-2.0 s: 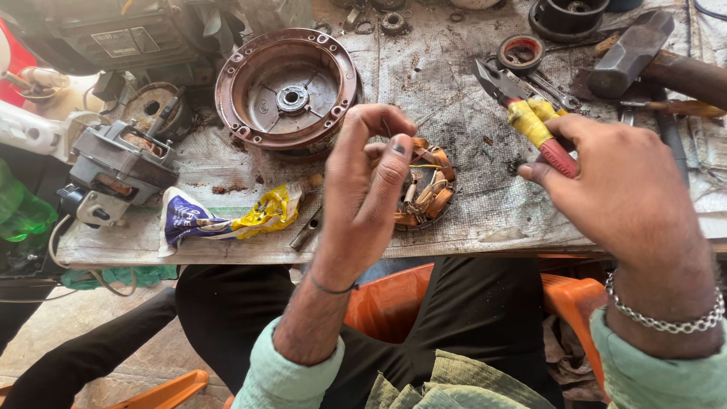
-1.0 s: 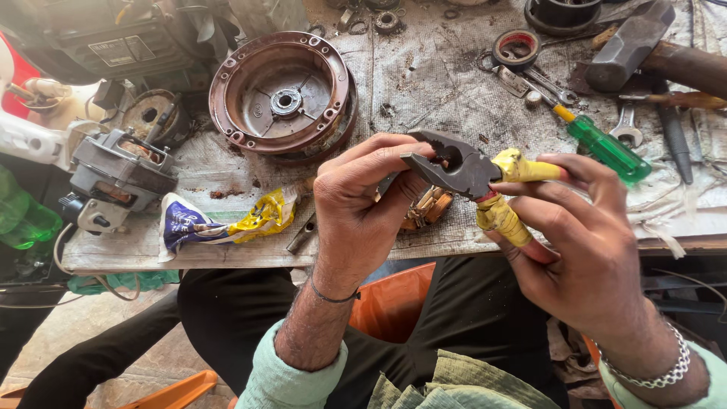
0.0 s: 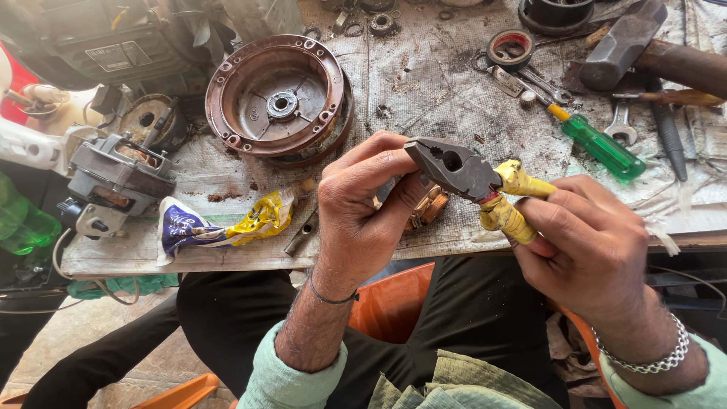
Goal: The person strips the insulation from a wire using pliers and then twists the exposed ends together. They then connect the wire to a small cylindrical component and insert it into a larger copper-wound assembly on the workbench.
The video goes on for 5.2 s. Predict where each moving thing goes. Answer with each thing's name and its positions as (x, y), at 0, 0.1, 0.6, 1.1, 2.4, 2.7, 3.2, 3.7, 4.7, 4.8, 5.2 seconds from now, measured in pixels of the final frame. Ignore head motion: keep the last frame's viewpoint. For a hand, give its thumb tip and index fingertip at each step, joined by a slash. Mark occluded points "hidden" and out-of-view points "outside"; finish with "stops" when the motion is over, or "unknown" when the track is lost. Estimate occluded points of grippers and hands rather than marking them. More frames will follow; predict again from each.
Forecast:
pliers with red and yellow handles: (503, 194) (503, 196) (565, 148) (500, 191) (495, 194) (490, 198) (493, 197) (472, 205) (548, 134) (550, 133) (522, 146)
left hand: (430, 179)/(432, 166) (434, 176)/(436, 163) (429, 165)/(439, 155) (432, 171)/(428, 166) (425, 175)/(417, 177) (425, 174)/(411, 182) (430, 171)/(422, 164) (414, 176)/(431, 169) (413, 166)/(441, 166) (409, 166)/(443, 148) (417, 160)/(425, 143)
right hand: (521, 230)/(525, 203) (515, 229)/(524, 206) (530, 216)/(555, 186) (499, 251)/(515, 209) (512, 225)/(512, 200) (504, 230)/(504, 202) (510, 233)/(511, 207) (472, 264)/(481, 240) (547, 194)/(571, 156) (544, 189)/(571, 152) (470, 175)/(463, 117)

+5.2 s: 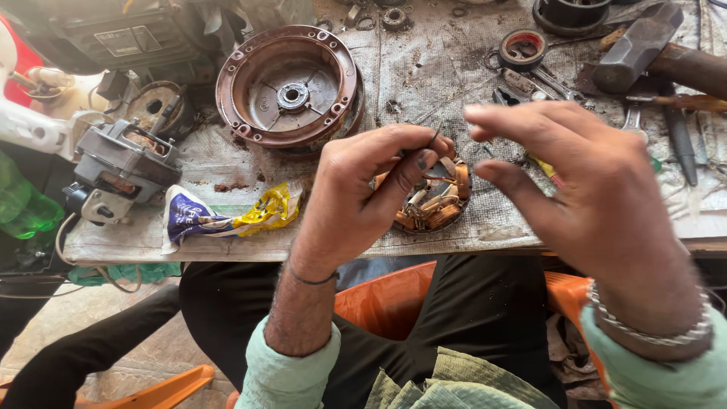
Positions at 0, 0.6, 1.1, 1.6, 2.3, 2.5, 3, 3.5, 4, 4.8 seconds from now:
left hand: (429, 156)/(438, 139) (443, 161)/(447, 141) (429, 160)/(446, 148) (442, 179)/(454, 138) (406, 148)/(419, 115) (401, 158)/(424, 111) (408, 162)/(437, 116) (416, 156)/(439, 135) (428, 159)/(434, 129) (443, 214)/(432, 203)
right hand: (482, 173)/(478, 114) (457, 145)/(457, 126) (478, 161)/(479, 141) (473, 152)/(479, 128) (448, 201)/(450, 183) (454, 173)/(467, 120) (471, 186)/(470, 163) (477, 225)/(466, 212) (481, 203)/(494, 187) (453, 281)/(452, 256)

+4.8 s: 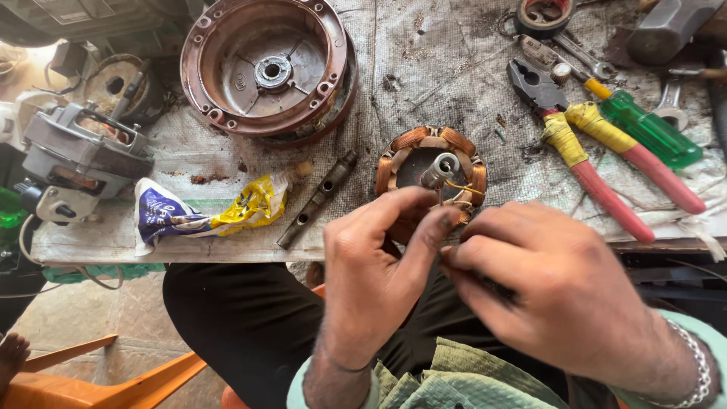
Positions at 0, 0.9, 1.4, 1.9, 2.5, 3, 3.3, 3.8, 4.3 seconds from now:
left hand: (450, 212)/(436, 199) (453, 245)/(439, 240) (459, 258)/(443, 251) (439, 218)/(441, 191) (446, 200)/(449, 196) (444, 211)/(443, 203) (443, 210)/(446, 193) (443, 211)/(446, 188) (472, 244)/(405, 160)
right hand: (459, 283)/(458, 257) (500, 213)/(433, 201) (468, 222)/(476, 192) (472, 207)/(467, 194) (489, 220)/(487, 197) (487, 241)/(511, 239) (481, 239)/(492, 218) (492, 238)/(483, 209) (472, 199)/(462, 169)

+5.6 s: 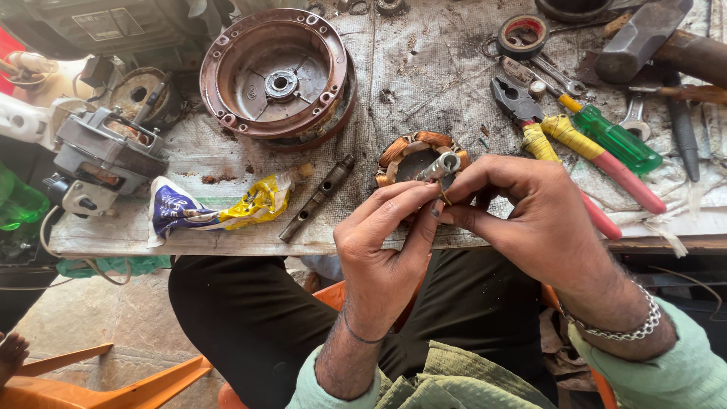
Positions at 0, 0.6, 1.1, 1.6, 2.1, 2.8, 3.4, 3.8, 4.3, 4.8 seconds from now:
left hand: (437, 203)/(436, 184) (431, 205)/(440, 182) (433, 201)/(429, 169) (429, 206)/(426, 178) (416, 210)/(416, 187) (402, 202)/(404, 186) (413, 241)/(418, 199) (434, 230)/(437, 214) (443, 257)/(451, 247) (457, 268)/(452, 263)
right hand: (449, 217)/(451, 200) (459, 210)/(453, 200) (466, 195)/(462, 181) (452, 206)/(452, 188) (459, 206)/(455, 187) (469, 202)/(467, 183) (487, 217)/(482, 186) (476, 211)/(471, 188) (475, 224)/(450, 207) (479, 230)/(476, 215)

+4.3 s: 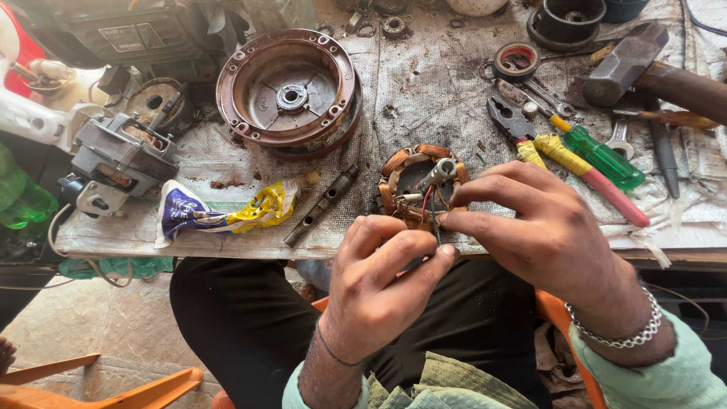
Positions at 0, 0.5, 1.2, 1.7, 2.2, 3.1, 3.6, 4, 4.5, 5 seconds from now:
grey electrical cable with white plug: (701, 25) (701, 25) (701, 25) (701, 25) (701, 25) (701, 25) (701, 25) (701, 25) (701, 25) outside
left hand: (441, 263)/(449, 252) (454, 273)/(449, 267) (424, 223)/(430, 220) (409, 222)/(412, 216) (394, 219)/(398, 211) (402, 219)/(397, 229) (441, 253)/(461, 226) (437, 241)/(455, 229) (451, 252)/(455, 240) (457, 244)/(465, 236)
right hand: (471, 233)/(448, 215) (475, 238)/(473, 223) (455, 268)/(448, 249) (459, 273)/(462, 261) (466, 264)/(470, 250) (460, 254)/(482, 257) (456, 262)/(471, 257) (476, 262)/(496, 255) (660, 124)/(657, 123) (693, 37)/(712, 21)

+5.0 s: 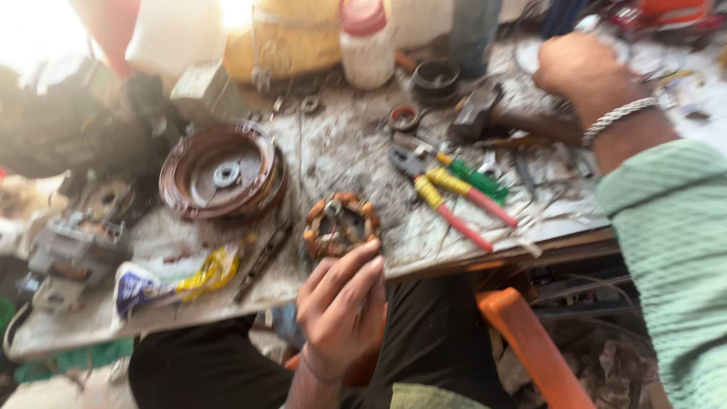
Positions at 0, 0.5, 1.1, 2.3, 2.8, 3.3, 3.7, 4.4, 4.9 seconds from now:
grey electrical cable with white plug: (574, 62) (580, 44) outside (433, 58) (580, 131) (543, 186) (510, 187) (517, 217) (448, 217)
left hand: (377, 268)/(376, 258) (446, 311)/(440, 304) (474, 286)/(470, 268) (382, 150)/(384, 108) (511, 270)/(525, 230) (448, 267)/(441, 256) (524, 290)/(527, 268) (496, 219)/(503, 181) (444, 223)/(475, 211)
right hand: (537, 77)/(548, 63) (527, 66)/(542, 55) outside (585, 153)/(579, 79) outside outside (539, 118)/(516, 141) (540, 201)/(550, 208) (648, 68)/(653, 58)

